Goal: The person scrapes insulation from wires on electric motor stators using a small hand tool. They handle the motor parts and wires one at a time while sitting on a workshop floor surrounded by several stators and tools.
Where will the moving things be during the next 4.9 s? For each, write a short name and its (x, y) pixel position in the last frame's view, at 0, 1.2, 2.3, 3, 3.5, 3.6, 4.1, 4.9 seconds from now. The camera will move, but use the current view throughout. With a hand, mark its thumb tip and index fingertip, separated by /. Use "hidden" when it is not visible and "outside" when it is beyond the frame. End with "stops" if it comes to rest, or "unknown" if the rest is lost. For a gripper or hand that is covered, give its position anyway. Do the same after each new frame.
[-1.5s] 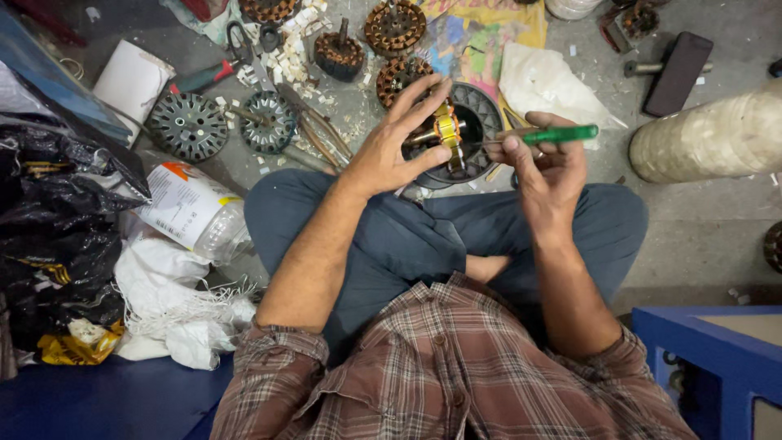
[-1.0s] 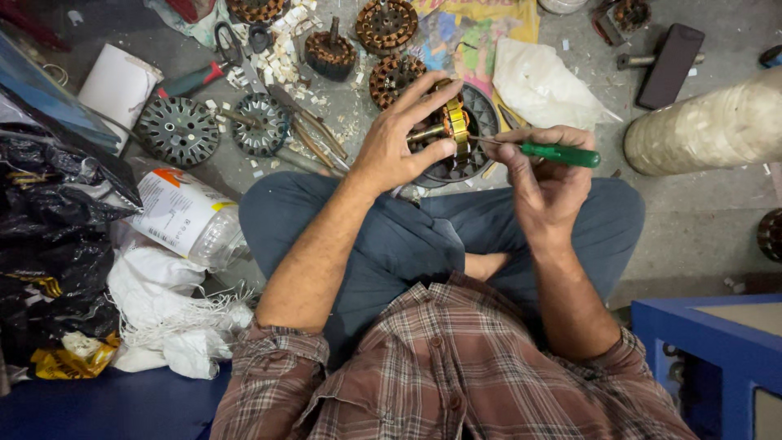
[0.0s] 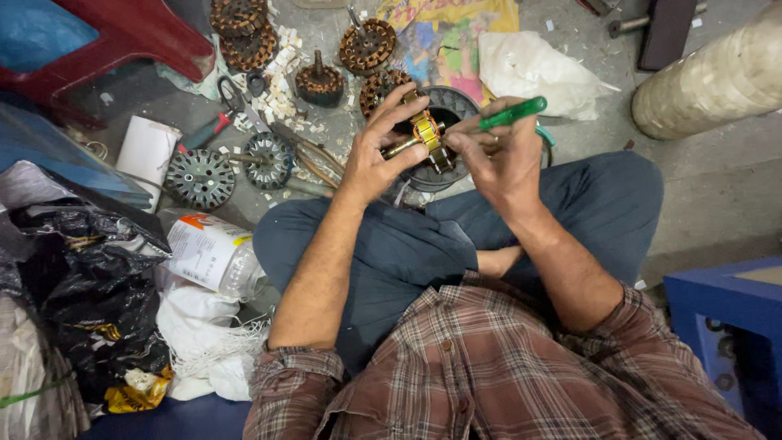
copper-wound stator with yellow rim and shaft: (429, 136) (417, 132) (412, 138) stops
green-handled screwdriver: (495, 120) (479, 139) (434, 96) (461, 102) (470, 109) (515, 87) (493, 164) (493, 164)
left hand: (425, 152)/(424, 104) (430, 173)/(396, 115) (428, 173)/(391, 161) (429, 172)/(392, 160) (432, 170)/(396, 160) (426, 171)/(393, 159) (334, 122)/(332, 121) (346, 109)/(346, 113)
right hand: (458, 133)/(489, 108) (445, 142)/(472, 122) (420, 124)/(433, 86) (435, 123)/(453, 95) (447, 125)/(466, 99) (477, 113)/(499, 87) (489, 120)/(490, 111) (520, 49)/(521, 47)

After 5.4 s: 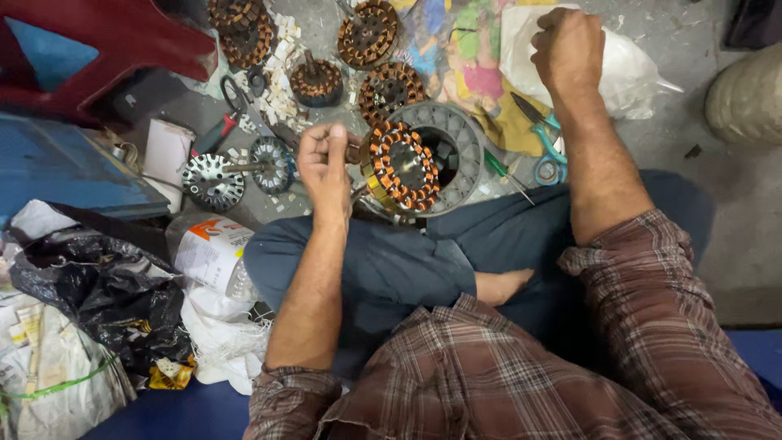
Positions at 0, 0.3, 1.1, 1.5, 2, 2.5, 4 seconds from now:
small white insulation piece: hidden hidden (421, 275) (415, 242) (404, 184) (401, 184) hidden
left hand: (337, 131)/(339, 132) (352, 181)/(351, 182) (420, 281)/(412, 274) (408, 254)/(403, 245) (394, 195)/(376, 134) (393, 194)/(375, 133) (407, 190)/(391, 138)
right hand: (537, 37)/(540, 22) (516, 92)/(522, 91) (431, 275)/(433, 265) (429, 249)/(424, 235) (415, 190)/(410, 181) (411, 189)/(410, 186) (409, 186)/(408, 181)

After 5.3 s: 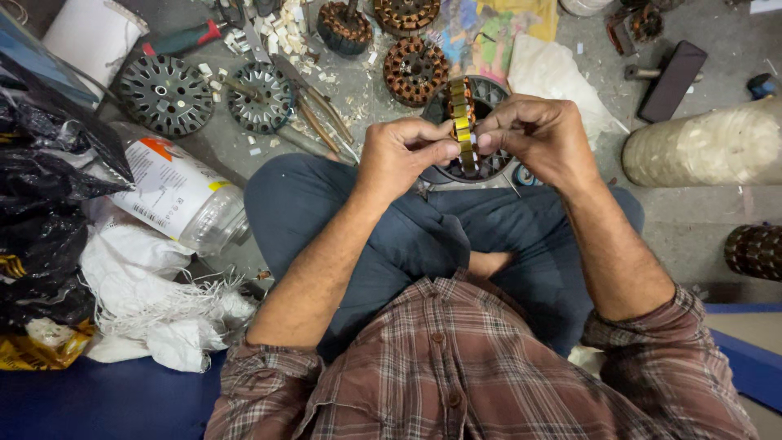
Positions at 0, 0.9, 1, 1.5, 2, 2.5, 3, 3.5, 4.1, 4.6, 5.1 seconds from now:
copper-wound stator with yellow rim and shaft: (463, 125) (462, 125) (462, 126) (460, 125) (464, 118) (460, 119) (470, 122) (480, 119) (477, 123) (468, 122) (469, 120)
green-handled screwdriver: (508, 180) (508, 180) (508, 180) (508, 180) hidden hidden hidden (594, 150) (539, 169) (557, 136) (539, 158)
left hand: (453, 146)/(452, 133) (451, 145)/(450, 137) (451, 144)/(451, 135) (444, 130)/(447, 123) (436, 109)/(433, 81) (473, 175)/(464, 55) (490, 174)/(472, 68) (483, 160)/(488, 72) (475, 152)/(485, 80) (465, 145)/(472, 79) (467, 145)/(477, 79)
right hand: (484, 140)/(485, 134) (478, 141)/(482, 132) (477, 142)/(481, 133) (472, 138)/(481, 126) (540, 129)/(546, 126) (497, 161)/(498, 153) (504, 154)/(509, 141) (563, 150)/(592, 140) (503, 152)/(531, 150) (507, 137)/(549, 123) (498, 146)/(527, 147)

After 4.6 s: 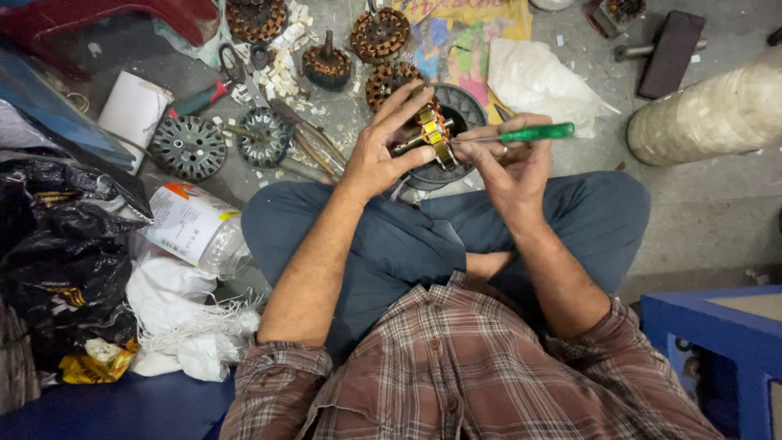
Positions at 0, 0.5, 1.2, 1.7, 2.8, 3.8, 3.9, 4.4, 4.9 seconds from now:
green-handled screwdriver: (517, 134) (503, 158) (477, 139) (480, 100) (491, 124) (501, 180) stops
left hand: (431, 155)/(428, 93) (432, 155)/(431, 93) (443, 166)/(421, 148) (443, 165)/(421, 150) (443, 164)/(423, 143) (371, 108)/(368, 108) (374, 105)/(370, 103) (374, 102)/(370, 101) (417, 141)/(408, 129)
right hand: (470, 143)/(506, 124) (463, 151)/(487, 149) (452, 136)/(465, 125) (448, 125)/(473, 94) (457, 131)/(476, 115) (533, 62)/(542, 57) (530, 67)/(536, 63) (529, 64)/(532, 54) (532, 106)/(534, 97)

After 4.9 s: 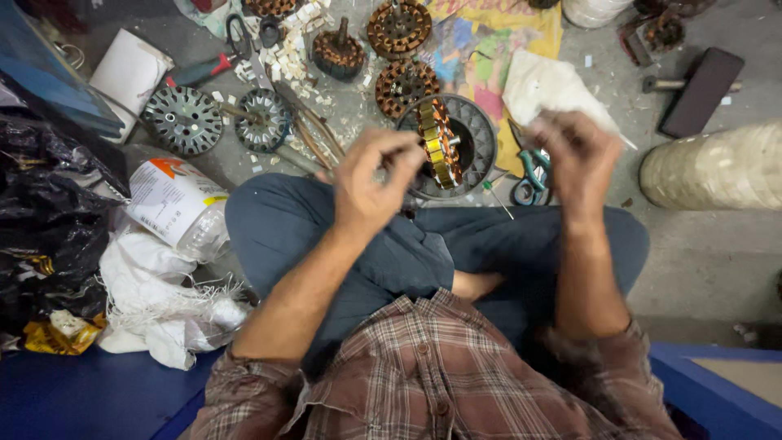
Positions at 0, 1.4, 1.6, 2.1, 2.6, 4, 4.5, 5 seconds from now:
small white insulation piece: hidden (455, 178) (455, 159) (446, 153) (443, 152) hidden (445, 154) (441, 159)
left hand: (417, 151)/(409, 138) (444, 186)/(440, 175) (428, 159)/(423, 109) (427, 161)/(430, 105) (423, 161)/(428, 108) (424, 165)/(423, 107) (421, 163)/(412, 142) (422, 167)/(413, 156)
right hand: (538, 128)/(541, 119) (463, 189)/(469, 184) (457, 166)/(464, 155) (455, 159)/(457, 152) (449, 163)/(453, 157) (447, 161)/(449, 155) (457, 153)/(457, 147) (454, 161)/(452, 152)

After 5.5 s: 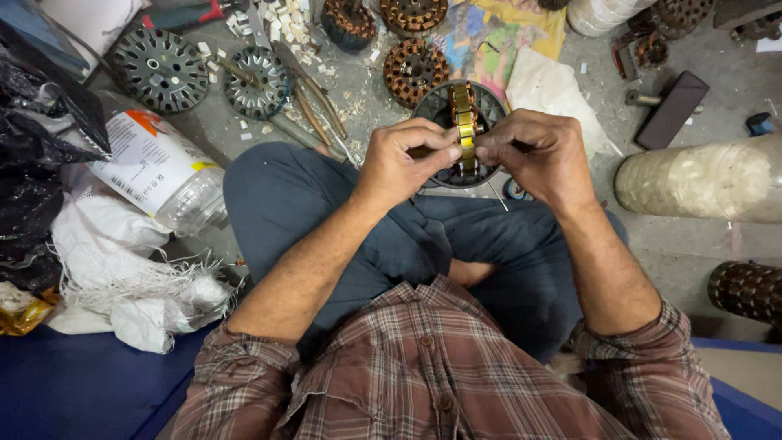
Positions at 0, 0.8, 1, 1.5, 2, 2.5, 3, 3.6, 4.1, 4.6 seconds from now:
green-handled screwdriver: (495, 192) (495, 192) (495, 192) (512, 166) (527, 144) (518, 132) (573, 170) (545, 170) (543, 158) (550, 167)
left hand: (456, 152)/(453, 141) (448, 139)/(451, 128) (442, 133)/(447, 118) (476, 183)/(461, 61) (479, 186)/(466, 74) (478, 187)/(470, 79) (459, 162)/(468, 87) (457, 160)/(472, 93) (455, 155)/(472, 100) (456, 152)/(468, 96)
right hand: (483, 148)/(483, 144) (481, 138)/(487, 127) (510, 135)/(522, 130) (475, 179)/(488, 175) (510, 151)/(520, 144) (501, 140)/(511, 136) (533, 161)/(559, 155) (495, 165)/(535, 153) (491, 152)/(528, 138) (493, 154)/(529, 149)

